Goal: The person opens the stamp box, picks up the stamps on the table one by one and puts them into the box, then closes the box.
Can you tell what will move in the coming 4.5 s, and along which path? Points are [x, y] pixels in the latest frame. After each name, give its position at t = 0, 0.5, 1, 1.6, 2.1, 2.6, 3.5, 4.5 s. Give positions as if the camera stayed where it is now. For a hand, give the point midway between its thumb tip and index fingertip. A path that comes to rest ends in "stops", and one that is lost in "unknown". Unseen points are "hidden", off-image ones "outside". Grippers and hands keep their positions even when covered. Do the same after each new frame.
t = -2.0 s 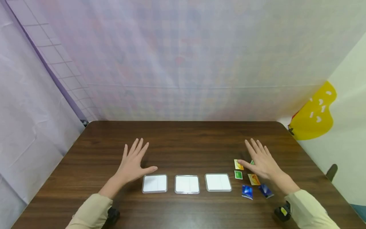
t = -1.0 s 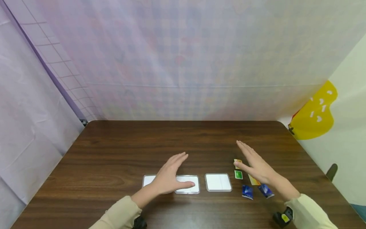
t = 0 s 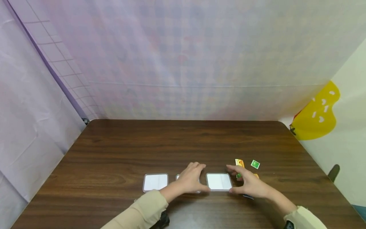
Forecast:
clear plastic box lid: [219, 181] [219, 181] [219, 182] [219, 182] [219, 181] [220, 175] [218, 163] [217, 163]
right hand: [231, 175] [230, 179] [229, 180] [230, 181] [230, 180] [231, 172] [228, 161] [226, 158]

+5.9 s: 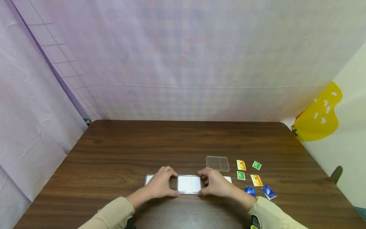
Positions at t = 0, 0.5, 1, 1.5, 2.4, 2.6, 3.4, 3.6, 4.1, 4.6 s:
clear plastic box lid: [189, 184] [188, 184] [189, 184] [190, 181] [190, 162] stops
left hand: [184, 183] [184, 183] [184, 184] [184, 183] [184, 183] [184, 184] [184, 183] [184, 183] [171, 179] [157, 183]
right hand: [202, 181] [202, 183] [202, 183] [204, 180] [202, 162] [201, 162] [201, 161] [202, 160] [196, 164] [179, 176]

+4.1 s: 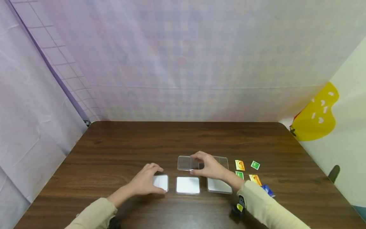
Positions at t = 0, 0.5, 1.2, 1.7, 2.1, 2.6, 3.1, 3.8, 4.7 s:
clear plastic box lid: [156, 183] [156, 183] [156, 183] [156, 183] [156, 183] [156, 183] [157, 179] [159, 166] [158, 163]
left hand: [171, 179] [156, 183] stops
right hand: [195, 164] [178, 176] [170, 182] [170, 182] [170, 182] [170, 183] [170, 179] [172, 164] [172, 159]

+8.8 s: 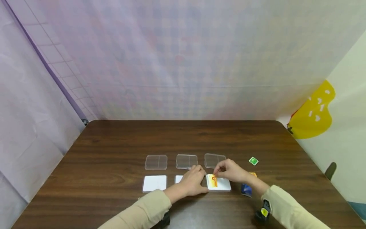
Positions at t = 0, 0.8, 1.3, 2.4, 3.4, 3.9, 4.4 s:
right hand: [219, 173] [220, 175] [219, 174] [236, 168] [259, 174] [257, 175] [257, 176]

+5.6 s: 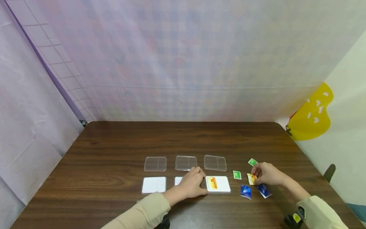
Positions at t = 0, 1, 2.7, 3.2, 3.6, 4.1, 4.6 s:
yellow-orange stamp: [253, 179] [253, 178] [227, 183] [224, 183] stops
right hand: [256, 178] [257, 172] [233, 175] [228, 176] [228, 176] [228, 175] [235, 175]

